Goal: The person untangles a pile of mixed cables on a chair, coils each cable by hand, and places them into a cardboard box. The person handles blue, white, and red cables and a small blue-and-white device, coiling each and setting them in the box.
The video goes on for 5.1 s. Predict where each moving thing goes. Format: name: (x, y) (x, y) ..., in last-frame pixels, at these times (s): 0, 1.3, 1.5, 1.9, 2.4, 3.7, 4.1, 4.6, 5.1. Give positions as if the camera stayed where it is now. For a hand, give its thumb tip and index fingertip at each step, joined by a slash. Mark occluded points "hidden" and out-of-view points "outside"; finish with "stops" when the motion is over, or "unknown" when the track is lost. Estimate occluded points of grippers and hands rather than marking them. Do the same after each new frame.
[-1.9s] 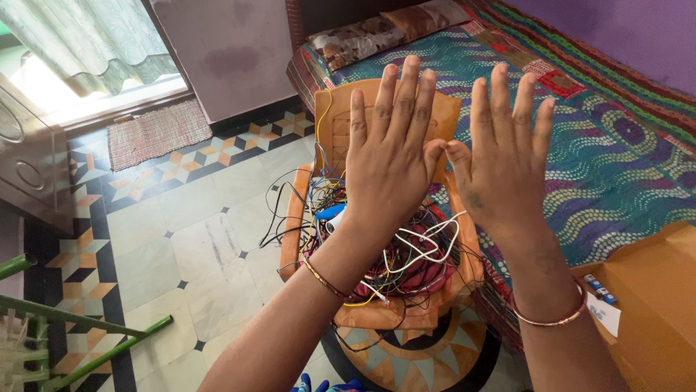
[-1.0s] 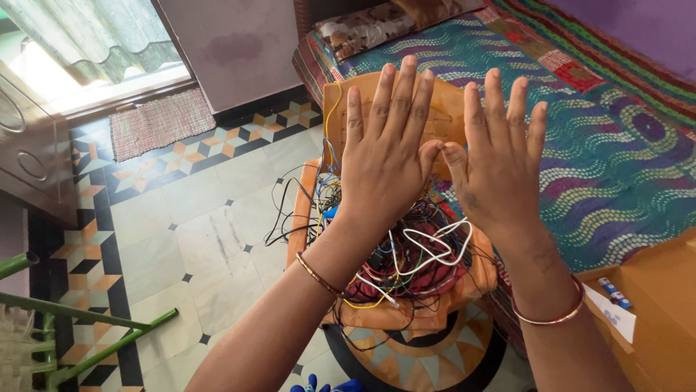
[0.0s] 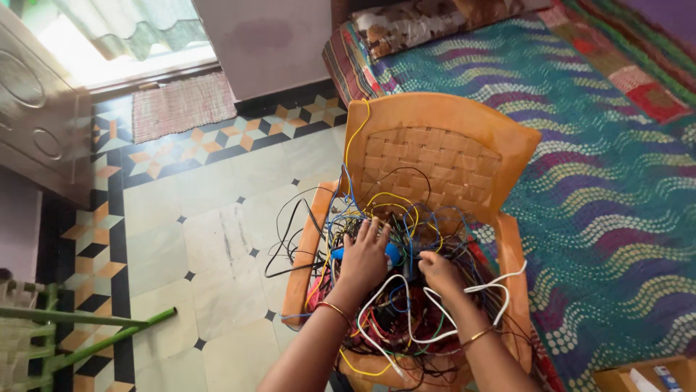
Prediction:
blue cable: (411, 248) (583, 212) (585, 221) (578, 244) (580, 251) (394, 193) (497, 91) (487, 230) (477, 260)
white cable: (430, 310) (481, 276) (495, 275) (484, 264) (510, 334) outside stops
left hand: (387, 258)/(387, 224) (466, 221)/(463, 216) (450, 207)/(438, 209) (447, 272)/(450, 266) (479, 288)/(497, 269) (344, 79)/(358, 93) (321, 149)/(302, 144) (421, 215)/(433, 247) (424, 262)/(474, 269)
right hand: (419, 264)/(420, 257) (677, 205)/(673, 209) (652, 214)/(652, 215) (634, 234)/(637, 238) (616, 255)/(623, 258) (428, 181)/(420, 189) outside (521, 256)/(539, 219) (490, 253)/(493, 245)

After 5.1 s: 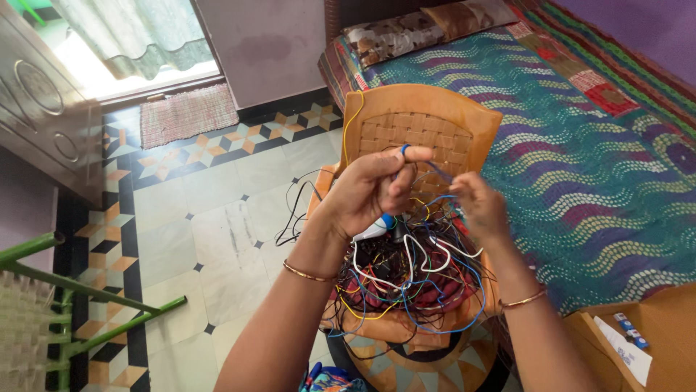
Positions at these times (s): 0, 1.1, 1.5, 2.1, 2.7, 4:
blue cable: (437, 172) (439, 204) (451, 210) (405, 149) (421, 205) (339, 147)
left hand: (399, 158)/(429, 159) (447, 192)/(455, 223) (435, 157)/(434, 181) (354, 113)/(352, 124) (428, 174)/(430, 192) (295, 106)/(305, 119)
right hand: (452, 184)/(457, 184) (453, 202)/(458, 196) (478, 206)/(458, 219) (496, 204)/(490, 195) (441, 207)/(439, 200) (538, 143)/(532, 141)

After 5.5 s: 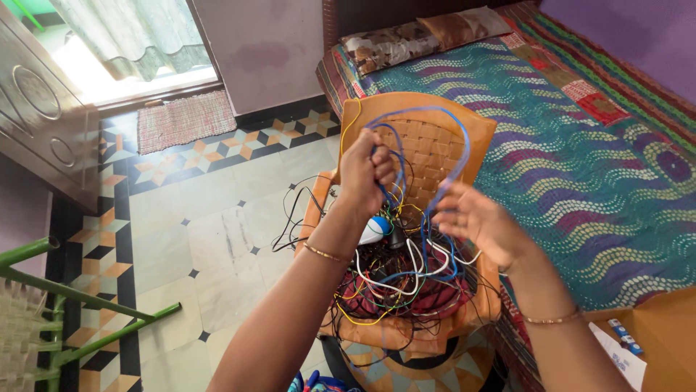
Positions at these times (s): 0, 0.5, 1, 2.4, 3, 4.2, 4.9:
blue cable: (400, 152) (385, 129) (374, 199) (408, 160) (444, 131) (417, 172) (433, 174)
left hand: (369, 132)/(375, 142) (329, 78)/(341, 88) (355, 112)/(358, 124) (376, 105)/(376, 130) (400, 73)/(407, 102) (381, 166)/(381, 183) (396, 180)/(396, 189)
right hand: (463, 194)/(443, 187) (433, 214)/(424, 216) (432, 234)/(432, 231) (474, 198)/(472, 198) (417, 222)/(413, 212) (472, 191)/(470, 190) (482, 194)/(473, 191)

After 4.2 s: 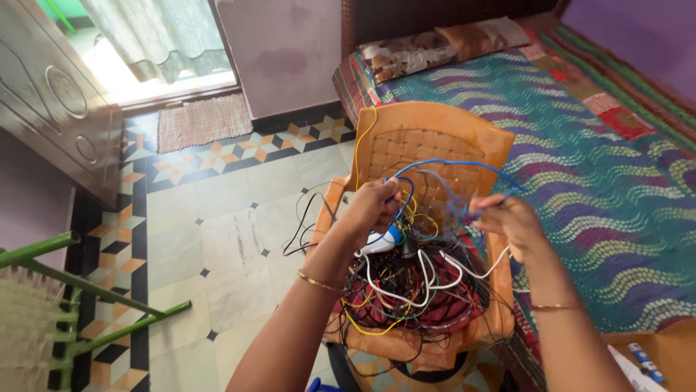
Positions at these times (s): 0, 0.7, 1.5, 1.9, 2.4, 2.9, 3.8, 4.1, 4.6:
blue cable: (430, 187) (445, 190) (437, 183) (422, 197) (379, 174) (414, 281) (472, 300) (490, 295) (487, 279)
left hand: (394, 181)/(393, 198) (408, 195)/(407, 204) (395, 181)/(398, 192) (394, 190)/(383, 208) (342, 125)/(349, 139) (452, 249)/(458, 264) (499, 282)/(477, 280) (501, 261)/(487, 240) (485, 249)/(470, 240)
right hand: (486, 207)/(484, 206) (496, 211)/(487, 207) (485, 233)/(475, 233) (571, 218)/(560, 211) (453, 284)/(448, 275) (430, 281)/(435, 280) (505, 232)/(487, 236) (500, 238)/(489, 242) (529, 238)/(523, 229)

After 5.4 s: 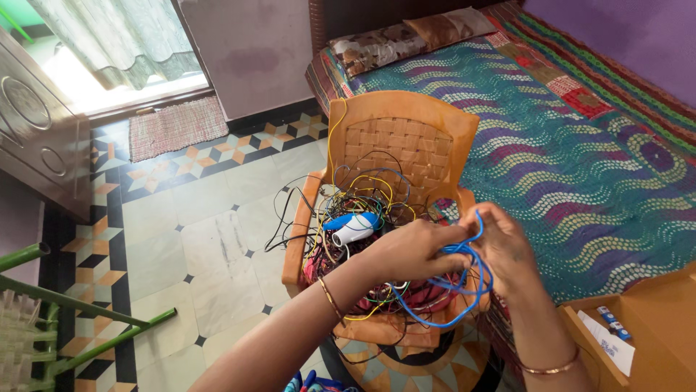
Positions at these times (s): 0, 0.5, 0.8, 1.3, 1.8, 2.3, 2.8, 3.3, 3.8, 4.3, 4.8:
blue cable: (446, 283) (437, 275) (444, 276) (440, 247) (434, 257) (438, 274) (441, 264) (413, 264) (420, 269) (415, 241) (526, 306)
left hand: (463, 260)/(462, 241) (456, 247)/(447, 232) (459, 248)/(451, 229) (445, 211)/(433, 206) (445, 220)/(433, 217) (462, 257)/(454, 235) (451, 235)/(441, 220) (436, 219)/(426, 224) (436, 246)/(430, 220) (417, 209)/(407, 211) (491, 290)/(500, 289)
right hand: (490, 206)/(468, 217) (445, 247)/(437, 260) (452, 250)/(446, 269) (479, 221)/(472, 212) (454, 240)/(447, 246) (467, 227)/(455, 229) (455, 217)/(443, 230) (428, 235)/(435, 205) (442, 214)/(436, 220) (437, 238)/(423, 238) (583, 316)/(559, 324)

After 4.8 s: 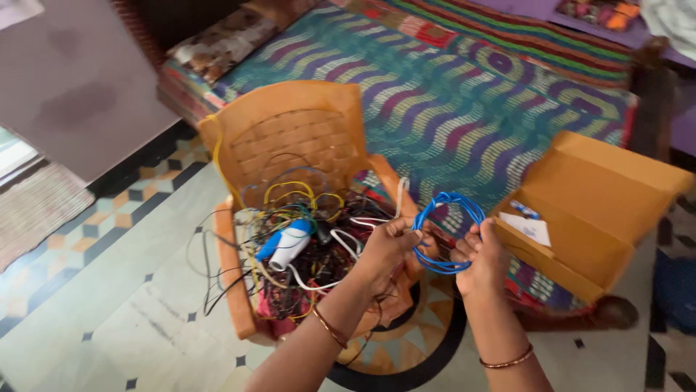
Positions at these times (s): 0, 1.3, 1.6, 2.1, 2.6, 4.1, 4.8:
blue cable: (449, 233) (547, 217) (522, 220) (509, 224) (484, 219) (473, 235) (493, 221)
open cardboard box: (582, 216) (582, 216) (582, 216) (596, 198) (538, 203) (536, 219) (542, 205)
left hand: (419, 233)/(425, 228) (518, 215)/(515, 212) (499, 218)/(495, 217) (494, 208)/(492, 202) (464, 215)/(459, 218) (473, 257)/(469, 260) (492, 247)/(489, 246)
right hand: (491, 217)/(478, 232) (545, 232)/(552, 222) (519, 234)/(529, 220) (505, 242)/(512, 229) (556, 274)/(569, 259) (485, 253)/(473, 237) (538, 264)/(529, 256)

